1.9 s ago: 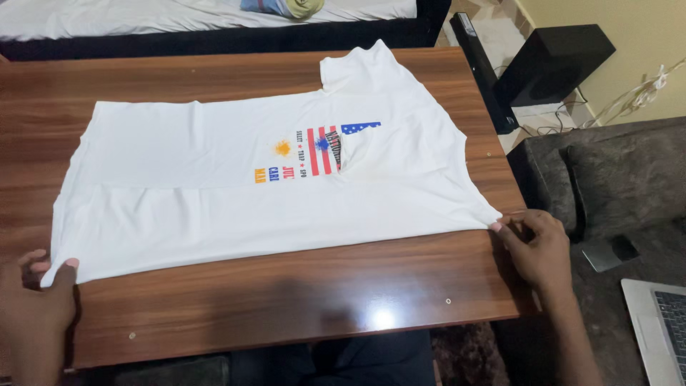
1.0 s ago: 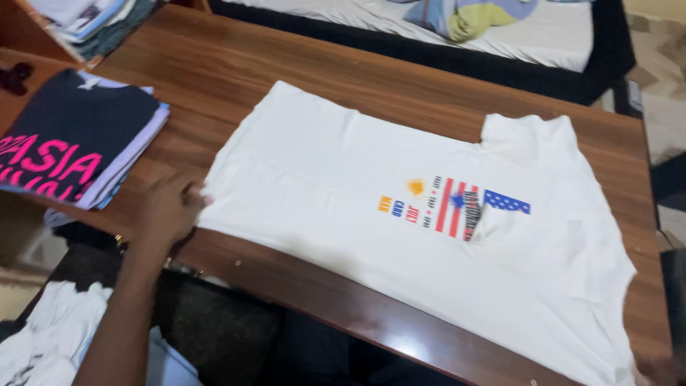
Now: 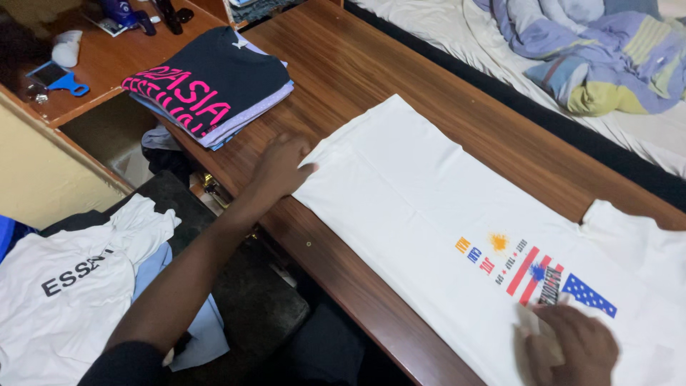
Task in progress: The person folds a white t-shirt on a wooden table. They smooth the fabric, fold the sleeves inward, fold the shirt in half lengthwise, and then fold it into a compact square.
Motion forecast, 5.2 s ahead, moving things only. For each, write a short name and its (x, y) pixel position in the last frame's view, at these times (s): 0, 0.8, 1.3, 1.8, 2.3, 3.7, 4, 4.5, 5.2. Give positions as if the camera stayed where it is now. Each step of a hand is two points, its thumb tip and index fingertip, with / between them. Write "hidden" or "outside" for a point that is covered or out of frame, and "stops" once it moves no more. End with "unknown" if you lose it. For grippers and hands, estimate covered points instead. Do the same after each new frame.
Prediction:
left hand: (316, 168)/(302, 159) (298, 188)/(282, 177) (291, 178)/(280, 165) (335, 207)/(341, 187) (353, 151)/(359, 139) (344, 205)/(327, 163) (334, 196)/(319, 158) (368, 181)/(358, 146) (362, 178)/(349, 143)
right hand: (526, 328)/(536, 308) (306, 278)/(324, 219) (308, 281)/(325, 219) (309, 283)/(325, 225) (291, 229)/(296, 187) (340, 174)/(344, 145) (350, 174)/(354, 146) (366, 278)/(416, 242) outside

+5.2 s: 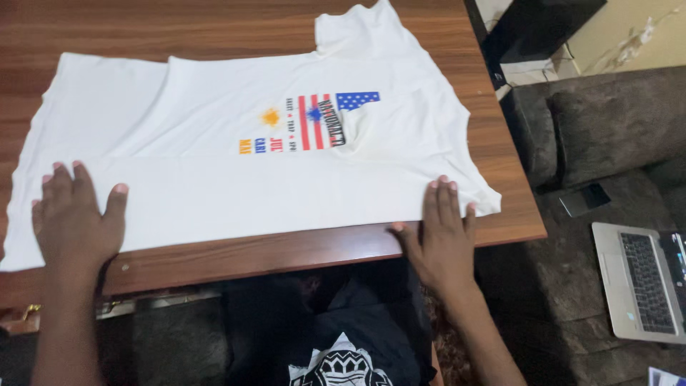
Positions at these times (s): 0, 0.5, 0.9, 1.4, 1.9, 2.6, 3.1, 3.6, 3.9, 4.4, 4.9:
white t-shirt with flag print: (264, 145) (264, 145) (264, 145) (264, 145) (279, 141) (280, 150) stops
left hand: (121, 188)/(72, 166) (264, 174)/(263, 150) (424, 148)/(427, 112) (389, 142)/(382, 108) (341, 124)/(335, 99) (398, 147)/(378, 109) (297, 186)/(265, 150) (130, 196)/(86, 174) (124, 198)/(78, 171) (323, 147)/(314, 120) (358, 143)/(358, 130)
right hand: (395, 224)/(437, 185) (425, 235)/(452, 195) (421, 248)/(446, 205) (401, 183)/(418, 142) (383, 154)/(426, 111) (390, 151)/(428, 110) (397, 154)/(432, 115) (406, 154)/(438, 116) (415, 151)/(455, 117) (423, 116)/(437, 87) (451, 132)/(451, 118)

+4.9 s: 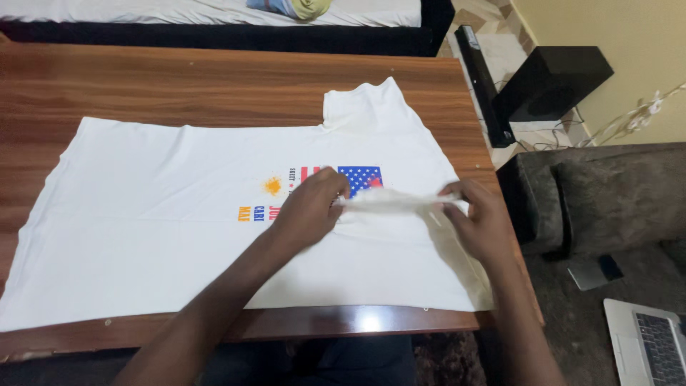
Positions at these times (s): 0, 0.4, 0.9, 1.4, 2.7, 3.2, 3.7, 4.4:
white t-shirt with flag print: (266, 214) (269, 203) (267, 205) (267, 207) (286, 219) (273, 227) (259, 238) (265, 229)
left hand: (342, 212)/(343, 199) (330, 241)/(339, 237) (340, 215)/(337, 214) (363, 236)/(361, 201) (138, 135)/(134, 121) (45, 218)/(50, 196) (370, 275)/(395, 242) (403, 282)/(413, 270)
right hand: (439, 209)/(440, 195) (445, 260)/(447, 251) (418, 246)/(434, 212) (394, 243)/(430, 205) (391, 117)/(396, 87) (452, 234)/(453, 206) (456, 175)/(459, 158) (452, 155)/(465, 160)

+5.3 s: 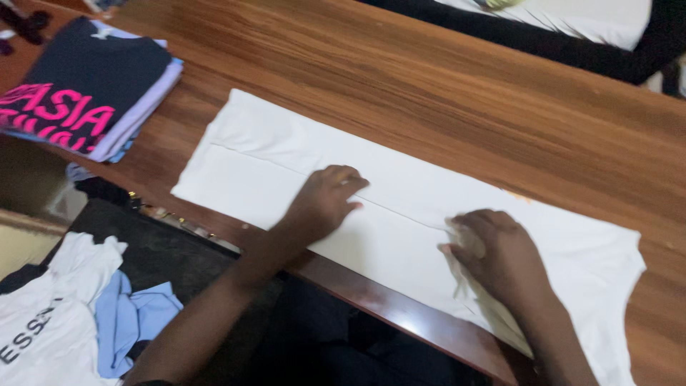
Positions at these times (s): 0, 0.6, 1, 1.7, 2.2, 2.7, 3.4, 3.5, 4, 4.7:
white t-shirt with flag print: (413, 225) (391, 226) (375, 216) (375, 216) (375, 216) (380, 216) (390, 217) (394, 216) (399, 212) (403, 205)
left hand: (358, 205)/(365, 185) (199, 145)/(212, 142) (285, 152)/(291, 127) (251, 120)/(239, 87) (277, 120)/(259, 91) (280, 121)/(263, 95) (464, 254)/(486, 246) (462, 255)/(474, 251) (464, 279)/(464, 260) (461, 267)/(473, 263)
right hand: (459, 245)/(464, 223) (448, 244)/(444, 231) (382, 215)/(399, 172) (324, 195)/(361, 148) (520, 196)/(549, 180) (620, 224)/(630, 227) (489, 249)/(509, 218) (498, 270)/(519, 242) (548, 347)/(554, 333) (573, 354)/(577, 336)

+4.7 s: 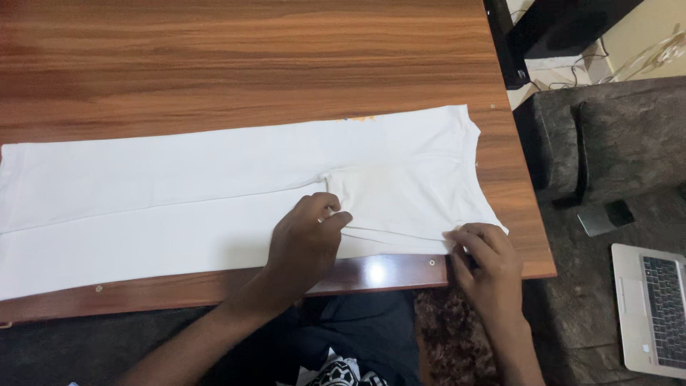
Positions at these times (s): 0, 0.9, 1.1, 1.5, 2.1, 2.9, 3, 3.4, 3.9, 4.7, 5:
white t-shirt with flag print: (247, 197) (250, 204) (251, 204) (249, 206) (236, 212) (236, 212) (236, 212) (236, 212) (236, 212) (272, 204) (274, 201)
left hand: (336, 226)/(344, 217) (347, 235)/(356, 231) (337, 236)/(353, 225) (327, 232)/(340, 224) (375, 186)/(352, 139) (370, 182)/(337, 137) (370, 183)/(340, 138) (381, 239)/(360, 185) (318, 230)/(313, 195) (342, 202)/(335, 204) (343, 200)/(335, 204)
right hand: (454, 248)/(452, 233) (447, 213)/(446, 192) (456, 219)/(447, 190) (447, 230)/(448, 195) (411, 186)/(436, 149) (411, 141)/(453, 111) (412, 145)/(450, 114) (401, 202)/(442, 164) (351, 201)/(354, 175) (368, 196)/(369, 166) (352, 203)/(370, 163)

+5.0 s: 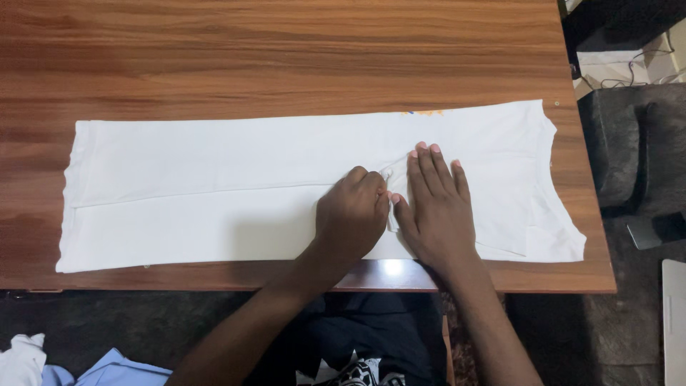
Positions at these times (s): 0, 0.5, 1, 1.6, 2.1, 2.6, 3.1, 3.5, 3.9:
white t-shirt with flag print: (319, 188) (321, 186) (330, 201) (330, 201) (330, 201) (330, 201) (333, 215) (350, 199) (391, 190)
left hand: (387, 190)/(379, 193) (392, 189)/(377, 190) (357, 208)/(354, 180) (282, 209)/(258, 170) (162, 217)/(105, 187) (79, 259)/(3, 243) (77, 261)/(50, 252) (118, 295)/(95, 261) (254, 279)/(249, 257)
right hand: (396, 194)/(417, 153) (388, 202)/(411, 153) (388, 202)/(398, 160) (310, 211)/(309, 168) (239, 235)/(261, 174) (59, 223)/(97, 207) (42, 213)/(99, 212) (213, 194)/(237, 191) (307, 195)/(321, 178)

